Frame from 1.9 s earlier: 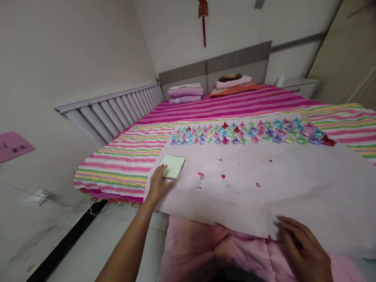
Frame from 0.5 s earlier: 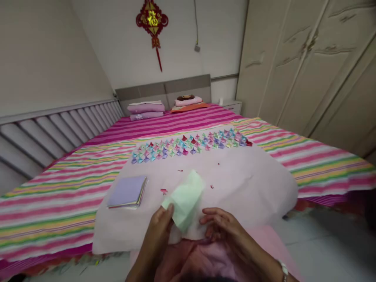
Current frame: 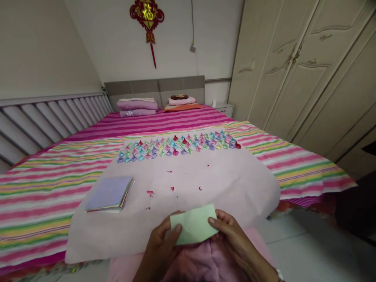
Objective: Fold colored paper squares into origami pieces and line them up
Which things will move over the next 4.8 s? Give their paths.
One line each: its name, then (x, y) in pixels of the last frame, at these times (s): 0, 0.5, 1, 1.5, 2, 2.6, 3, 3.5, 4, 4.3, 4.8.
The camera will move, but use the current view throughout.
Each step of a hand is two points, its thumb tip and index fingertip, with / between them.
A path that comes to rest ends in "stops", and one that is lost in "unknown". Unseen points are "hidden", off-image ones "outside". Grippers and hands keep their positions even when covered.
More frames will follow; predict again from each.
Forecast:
light green origami paper: (194, 224) (186, 208) (184, 215) (182, 217) (178, 212) (183, 215) (187, 220) (189, 221) (191, 226) (193, 233) (193, 225)
left hand: (180, 224)/(182, 215) (181, 216)/(187, 214) (186, 215)/(191, 213) (183, 216)/(188, 209) (188, 227)/(191, 217) (186, 223)/(188, 226) (187, 225)/(186, 224) (185, 229)/(180, 219) (185, 223)/(184, 224) (187, 226)/(185, 233) (184, 223)/(178, 239)
right hand: (210, 218)/(209, 220) (198, 216)/(196, 209) (197, 213)/(199, 215) (201, 232)/(191, 223) (194, 228)/(194, 231) (190, 223)/(194, 227) (189, 224)/(187, 220) (190, 217)/(187, 209) (186, 216)/(188, 207) (184, 219)/(186, 212) (200, 190)/(195, 194)

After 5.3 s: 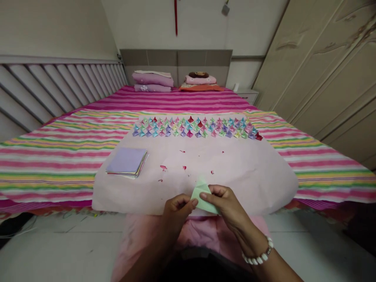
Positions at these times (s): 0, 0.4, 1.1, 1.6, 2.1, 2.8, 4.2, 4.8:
light green origami paper: (203, 196) (198, 200) (204, 201) (210, 210) (207, 202) (200, 203) (201, 199) (198, 181)
left hand: (197, 199)/(194, 209) (200, 195)/(196, 196) (200, 203)/(199, 208) (202, 211)/(202, 215) (202, 206)/(201, 207) (200, 195)/(201, 187) (198, 194)/(196, 183) (198, 186)/(198, 190)
right hand: (201, 192)/(203, 198) (195, 198)/(204, 203) (202, 194)/(204, 199) (204, 191)/(205, 200) (203, 198)/(205, 200) (200, 193)/(195, 194) (202, 194)/(203, 172) (195, 193)/(197, 193)

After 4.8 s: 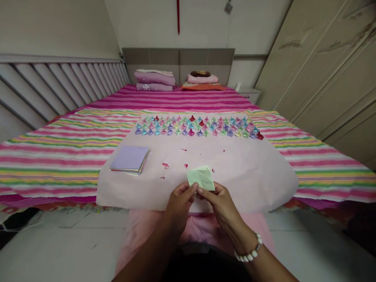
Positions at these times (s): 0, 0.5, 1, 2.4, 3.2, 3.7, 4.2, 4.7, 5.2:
light green origami paper: (200, 179) (201, 182) (201, 183) (198, 191) (198, 190) (198, 192) (200, 185) (203, 191) (204, 205)
left hand: (200, 183)/(200, 187) (200, 186)/(199, 186) (197, 191)/(197, 179) (194, 197)/(205, 191) (191, 192)/(184, 167) (198, 190)/(195, 196) (202, 194)/(200, 190) (193, 186)/(190, 198) (199, 196)/(200, 205)
right hand: (197, 190)/(199, 190) (198, 192)/(200, 192) (198, 193)/(200, 195) (203, 189)/(202, 201) (201, 193)/(202, 199) (199, 192)/(201, 196) (201, 188)/(200, 189) (202, 189)/(202, 190) (209, 206)/(204, 187)

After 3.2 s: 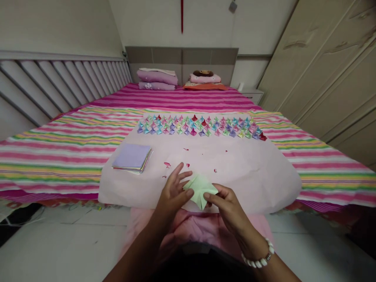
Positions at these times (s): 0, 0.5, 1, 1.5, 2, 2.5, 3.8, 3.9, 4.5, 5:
light green origami paper: (200, 190) (201, 192) (203, 185) (205, 191) (206, 206) (204, 192) (203, 201) (203, 201) (200, 192) (200, 200)
left hand: (194, 192)/(186, 167) (201, 191)/(198, 196) (205, 195)/(202, 190) (196, 186)/(192, 198) (201, 197)/(202, 205) (190, 184)/(201, 186) (197, 197)/(204, 195) (200, 197)/(202, 196) (202, 196)/(198, 184) (202, 194)/(202, 190)
right hand: (203, 193)/(204, 199) (201, 193)/(203, 197) (203, 188)/(202, 190) (205, 190)/(204, 190) (212, 206)/(207, 187) (207, 191)/(212, 193) (208, 197)/(207, 192) (208, 197)/(205, 192) (205, 197)/(203, 189) (209, 198)/(204, 196)

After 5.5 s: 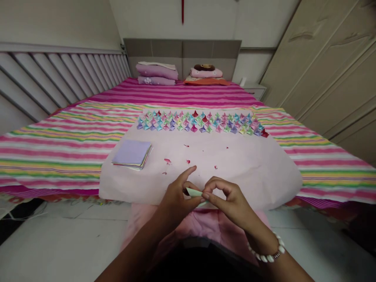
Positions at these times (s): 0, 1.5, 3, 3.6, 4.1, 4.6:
light green origami paper: (198, 196) (207, 192) (207, 183) (203, 185) (203, 187) (206, 194)
left hand: (206, 197)/(195, 168) (202, 190)/(200, 187) (204, 190)/(191, 185) (202, 186)/(200, 178) (200, 186)/(202, 180) (203, 185)/(198, 183)
right hand: (204, 192)/(205, 198) (204, 187)/(202, 189) (206, 181)/(205, 185) (208, 184)/(201, 179) (210, 185)/(203, 180) (211, 190)/(201, 186)

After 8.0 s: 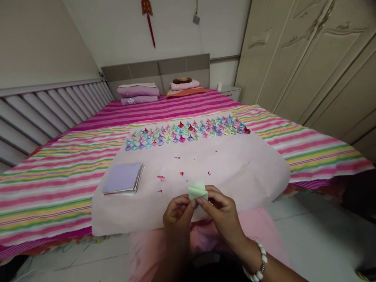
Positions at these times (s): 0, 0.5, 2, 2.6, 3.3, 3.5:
light green origami paper: (198, 193) (201, 193) (196, 202) (194, 207) (192, 210) (195, 216)
left hand: (195, 202)/(189, 203) (198, 204)/(191, 202) (198, 202)/(196, 198) (193, 196)/(192, 202) (190, 196)/(187, 210) (194, 199)/(190, 213)
right hand: (198, 199)/(196, 198) (198, 201)/(198, 202) (195, 213)/(201, 214) (195, 211)/(200, 225) (193, 214)/(201, 223) (197, 205)/(204, 217)

